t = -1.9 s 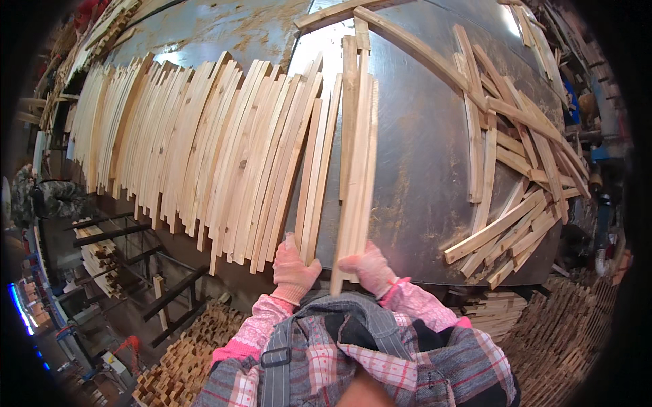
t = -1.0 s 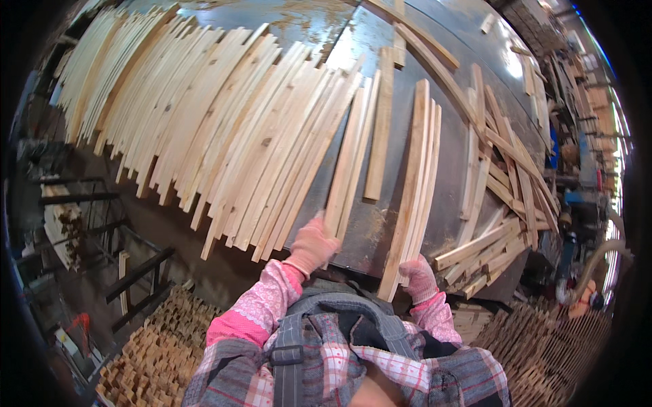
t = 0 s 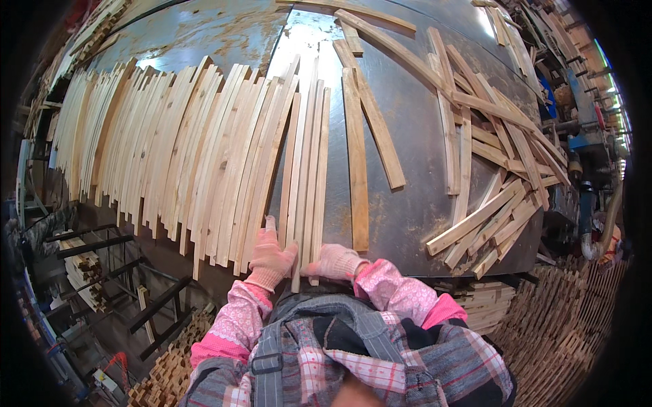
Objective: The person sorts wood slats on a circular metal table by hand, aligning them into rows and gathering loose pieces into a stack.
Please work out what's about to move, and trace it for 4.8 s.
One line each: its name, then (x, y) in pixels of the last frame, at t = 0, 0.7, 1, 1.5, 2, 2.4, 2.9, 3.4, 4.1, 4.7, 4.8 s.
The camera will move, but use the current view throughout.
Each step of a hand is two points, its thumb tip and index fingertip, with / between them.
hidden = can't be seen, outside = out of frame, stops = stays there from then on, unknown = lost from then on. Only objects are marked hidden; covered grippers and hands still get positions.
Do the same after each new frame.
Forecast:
small bunch of wood slats: (290, 168) (287, 162) (285, 186) hidden hidden hidden hidden hidden hidden hidden hidden
tan wood slat: (356, 158) (354, 158) (322, 179) (318, 185) (515, 267) (487, 296) hidden hidden hidden hidden hidden
flat pale wood slat: (373, 114) (373, 114) (373, 114) (373, 114) (373, 114) (373, 114) (361, 119) (405, 125) (327, 6) outside (336, 5)
long wood slat: (397, 49) (397, 49) (397, 49) (397, 49) (397, 49) (397, 49) (397, 49) (397, 49) (397, 49) (385, 40) (396, 41)
brownish wood slat: (357, 10) (357, 10) (357, 10) (357, 10) (357, 10) (357, 10) (357, 10) (357, 10) (357, 10) (377, 36) (392, 38)
short wood slat: (351, 36) (351, 36) (351, 36) (351, 36) (351, 36) (351, 36) (351, 36) (351, 36) (351, 36) (351, 36) (354, 16)
smooth wood slat: hidden hidden hidden hidden (517, 129) (517, 129) (517, 129) (478, 104) outside (388, 17) (404, 24)
left hand: (293, 244)/(267, 219) (301, 252)/(284, 221) (277, 289)/(277, 289) (269, 278)/(269, 280) (323, 211)/(322, 195) (385, 210)/(384, 195) (375, 150)/(344, 146) (400, 181)/(398, 164) (337, 34)/(336, 33) (356, 39)/(339, 34) (348, 41)/(326, 37)
right hand: (304, 272)/(314, 264) (351, 203)/(374, 177) (311, 229)/(319, 207) (303, 227)/(309, 212) (490, 273)/(487, 274) (476, 298)/(471, 301) (515, 270)/(520, 270) (479, 105)/(476, 90) (386, 21)/(392, 16) (408, 79)/(415, 64) (413, 84)/(422, 71)

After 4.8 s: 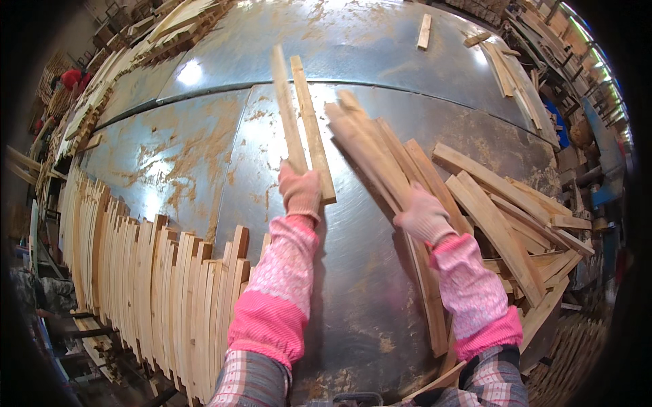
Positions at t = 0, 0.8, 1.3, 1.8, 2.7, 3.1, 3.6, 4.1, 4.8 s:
flat pale wood slat: (288, 117) (309, 297) (288, 329) hidden hidden hidden hidden hidden hidden
long wood slat: (372, 163) (324, 304) (305, 322) hidden hidden hidden hidden hidden hidden
smooth wood slat: (377, 142) (338, 309) (313, 330) hidden hidden hidden hidden hidden hidden
narrow wood slat: hidden hidden hidden hidden (297, 261) (242, 182) (348, 171) (365, 339) (331, 329)
flat wood slat: hidden hidden hidden hidden (324, 200) (287, 187) (358, 226) (400, 361) (344, 346)
pair of long pale slats: hidden hidden hidden hidden (479, 204) (477, 150) (500, 193) (484, 289) (348, 330)
left hand: (311, 170)/(286, 164) (325, 373)/(315, 350) (301, 373)/(289, 352) (209, 376)/(199, 358) (317, 322)/(311, 310) (259, 171)/(241, 170) (354, 178)/(352, 176) (365, 370)/(368, 349) (349, 350)/(308, 324)
right hand: (400, 219)/(413, 191) (324, 356)/(335, 336) (318, 347)/(329, 340) (360, 338)/(370, 323) (466, 204)/(470, 189) (506, 200)/(513, 189) (505, 245)/(511, 235) (462, 351)/(455, 336) (448, 364)/(474, 351)

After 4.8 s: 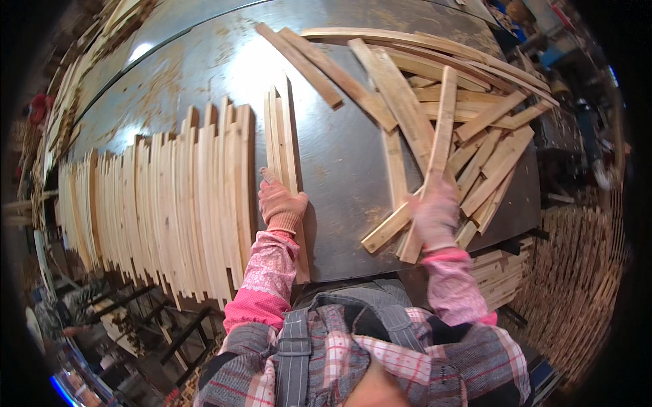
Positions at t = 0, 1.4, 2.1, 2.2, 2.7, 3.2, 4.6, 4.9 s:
short reddish slat: (298, 65) (303, 60) (294, 61) (295, 61) (288, 57) (312, 80) hidden hidden
long reddish slat: (338, 77) (338, 77) (338, 77) (338, 77) (338, 82) (336, 120) hidden hidden
thick pale slat: hidden (436, 49) (395, 41) (395, 36) (426, 64) (391, 82) hidden hidden
long golden slat: hidden hidden hidden hidden hidden (453, 154) (424, 149) (324, 171)
left hand: (299, 194)/(257, 172) (334, 81)/(304, 81) (314, 79)/(289, 78) (311, 71)/(278, 73) (318, 57)/(284, 66) (339, 112)/(310, 93) (321, 198)/(302, 177) (305, 209)/(299, 203)
right hand: (407, 200)/(431, 184) (530, 259)/(534, 257) (417, 43)/(421, 38) (418, 46)/(420, 43) (406, 48)/(421, 44) (429, 103)/(424, 76) (397, 129)/(408, 113) (318, 157)/(318, 144)

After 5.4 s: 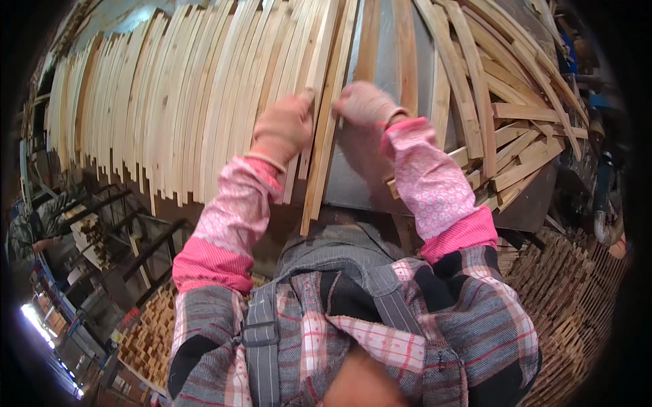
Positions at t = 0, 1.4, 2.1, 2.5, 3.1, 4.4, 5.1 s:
long golden slat: (328, 117) (335, 104) hidden hidden hidden hidden hidden
plain wood slat: (477, 81) (477, 81) (479, 71) outside outside hidden hidden
long tan slat: hidden outside outside outside outside outside (389, 98)
left hand: (308, 115)/(307, 92) (347, 92)/(350, 59) (363, 87)/(363, 55) (361, 85)/(350, 54) (365, 89)/(355, 59) (366, 91)/(357, 60) (367, 72)/(354, 50)
right hand: (337, 105)/(344, 103) (425, 111)/(440, 100) (467, 129)/(491, 109) (459, 43)/(463, 24) outside outside (366, 133)/(377, 120)

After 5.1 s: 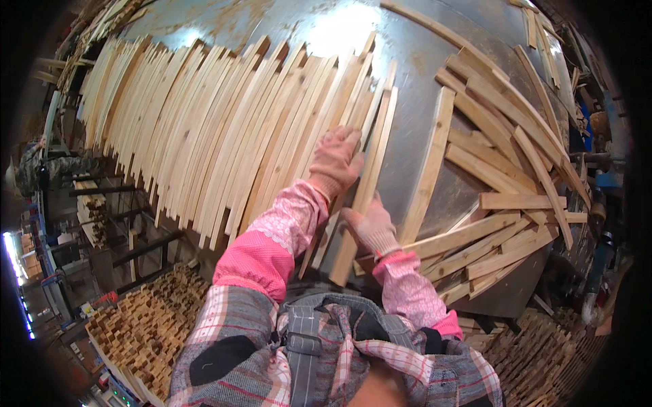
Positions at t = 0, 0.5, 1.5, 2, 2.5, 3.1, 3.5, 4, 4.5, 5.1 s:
wide batch of aligned slats: (326, 153) (326, 153) (340, 157) (356, 154) (356, 163) (227, 98) (159, 112) (168, 113) (140, 120) (135, 104)
left hand: (360, 155)/(355, 131) (247, 258)/(239, 245) (294, 195)/(277, 176) (315, 189)/(305, 176) (321, 186)/(300, 163) (167, 124)/(161, 106) (133, 119)/(132, 114) (121, 154)/(115, 146) (122, 157)/(123, 154) (104, 142)/(99, 140)
right hand: (347, 210)/(364, 198) (353, 194)/(369, 191) (388, 174)/(406, 180) (403, 168)/(416, 176) (397, 180)/(415, 186) (259, 103)/(291, 104) (161, 114)/(184, 112) (168, 120)/(186, 117) (149, 132)/(166, 128) (144, 126)/(154, 123)

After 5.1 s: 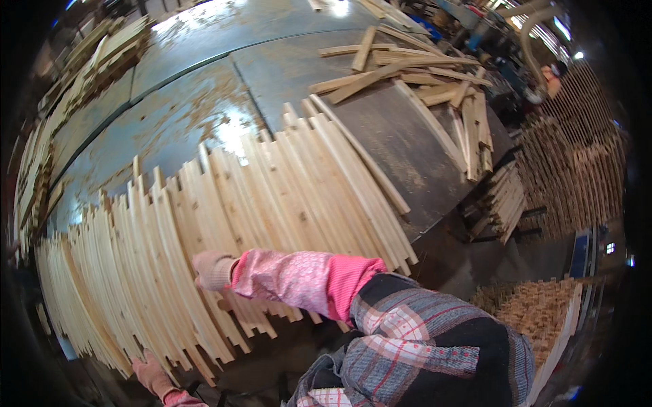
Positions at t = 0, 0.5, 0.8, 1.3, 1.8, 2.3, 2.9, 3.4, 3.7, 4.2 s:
thin wood slat: (362, 153) (362, 153) (352, 159) (361, 178) hidden hidden hidden hidden hidden hidden
broad pale slat: (430, 124) (428, 115) (419, 150) (369, 176) hidden hidden hidden hidden hidden hidden
knotty wood slat: (365, 81) (365, 81) (365, 81) (365, 81) (345, 72) hidden hidden hidden hidden hidden
straight tan slat: hidden hidden hidden hidden hidden (363, 79) (363, 80) (373, 105) (381, 146) (408, 181)
rough-ended wood slat: hidden (365, 75) (365, 75) (365, 75) (365, 75) (365, 75) (365, 75) (356, 82) (346, 93) (380, 111)
broad golden slat: hidden hidden hidden hidden hidden (422, 51) (422, 51) (387, 83) (378, 111) (386, 154)
thick wood slat: hidden (352, 42) (352, 42) (352, 42) (352, 42) (352, 42) (346, 41) (382, 73) (392, 104) (433, 129)
left hand: (146, 350)/(133, 355) (379, 179)/(376, 159) (359, 168)/(347, 157) (370, 188)/(352, 168) (375, 195)/(358, 175) (330, 119)/(319, 99) (317, 93)/(317, 80) (301, 88)/(297, 74) (307, 105)/(300, 99) (357, 114)/(345, 117)
right hand: (199, 282)/(205, 272) (438, 145)/(445, 133) (431, 175)/(428, 165) (371, 189)/(369, 189) (333, 94)/(330, 101) (426, 27)/(430, 24) (341, 39)/(343, 39) (382, 79)/(381, 73) (401, 104)/(395, 98) (440, 130)/(433, 119)

